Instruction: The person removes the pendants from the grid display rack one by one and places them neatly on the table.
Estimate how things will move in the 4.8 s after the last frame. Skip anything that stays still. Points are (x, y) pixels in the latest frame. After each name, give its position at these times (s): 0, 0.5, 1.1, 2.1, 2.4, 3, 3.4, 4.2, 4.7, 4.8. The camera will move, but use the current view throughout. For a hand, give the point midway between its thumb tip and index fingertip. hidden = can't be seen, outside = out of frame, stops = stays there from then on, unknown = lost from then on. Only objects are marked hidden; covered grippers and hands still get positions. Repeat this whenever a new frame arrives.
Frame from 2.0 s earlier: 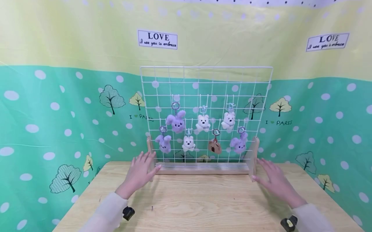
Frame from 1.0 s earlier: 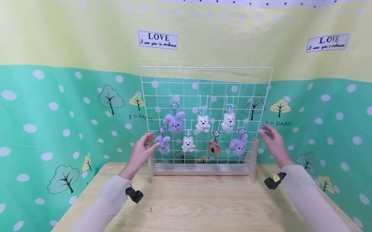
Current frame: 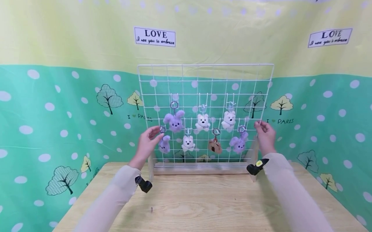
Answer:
purple plush bunny keychain: (164, 144) (164, 144) (165, 143) (165, 145) (163, 148) (163, 145) (160, 147) (162, 164) (159, 174) (160, 177)
left hand: (159, 131) (157, 130) (158, 131) (160, 134) (159, 135) (156, 132) (154, 133) (156, 152) (153, 162) (153, 165)

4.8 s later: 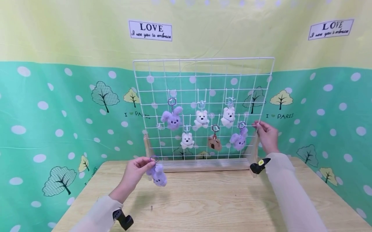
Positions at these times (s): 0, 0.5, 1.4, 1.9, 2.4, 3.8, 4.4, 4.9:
purple plush bunny keychain: (159, 176) (155, 193) (167, 194) (167, 190) stops
left hand: (152, 164) (151, 181) (167, 179) (165, 176) (162, 176) (157, 147) (159, 113) (165, 102)

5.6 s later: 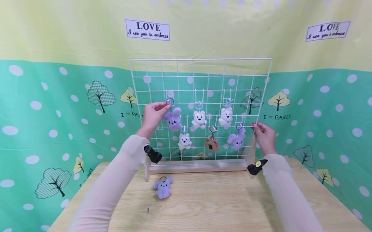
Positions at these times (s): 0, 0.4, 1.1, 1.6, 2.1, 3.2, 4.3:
purple plush bunny keychain: (173, 119) (173, 118) (172, 125) (172, 144) (174, 163) (178, 194) (183, 189)
left hand: (167, 105) (167, 102) (167, 108) (167, 127) (169, 149) (172, 181) (179, 174)

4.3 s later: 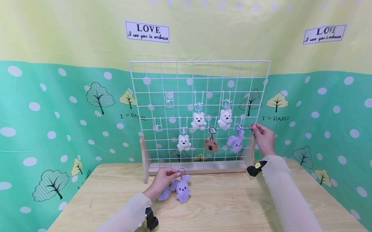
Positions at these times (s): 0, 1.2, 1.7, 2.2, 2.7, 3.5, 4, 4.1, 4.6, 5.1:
white plush bear keychain: (184, 143) (184, 143) (184, 143) (184, 143) (184, 143) (188, 142) (187, 144) (187, 145) (189, 150) (195, 163)
left hand: (178, 175) (176, 173) (173, 152) (178, 135) (180, 130) (184, 131) (182, 132) (182, 133) (185, 138) (192, 152)

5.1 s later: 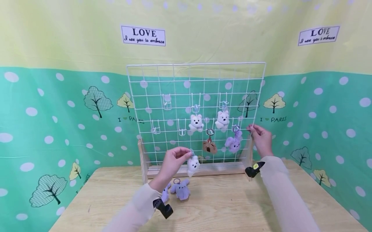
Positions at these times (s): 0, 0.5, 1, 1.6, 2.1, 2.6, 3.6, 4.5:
white plush bear keychain: (193, 165) (198, 187) (200, 198) (198, 191) (199, 190) (198, 190) (197, 187) (197, 187)
left hand: (189, 154) (195, 176) (198, 187) (197, 179) (196, 176) (196, 177) (191, 152) (193, 112)

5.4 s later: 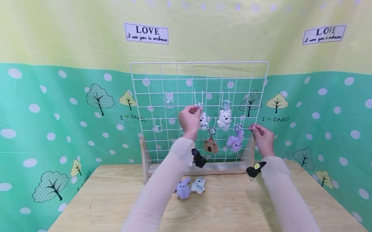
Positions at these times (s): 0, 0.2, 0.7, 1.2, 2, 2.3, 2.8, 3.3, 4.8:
white plush bear keychain: (203, 121) (204, 121) (204, 120) (204, 118) (205, 128) (208, 137) (211, 154) (214, 175) (217, 192)
left hand: (199, 107) (200, 107) (200, 107) (201, 106) (204, 114) (207, 123) (212, 141) (215, 165) (216, 178)

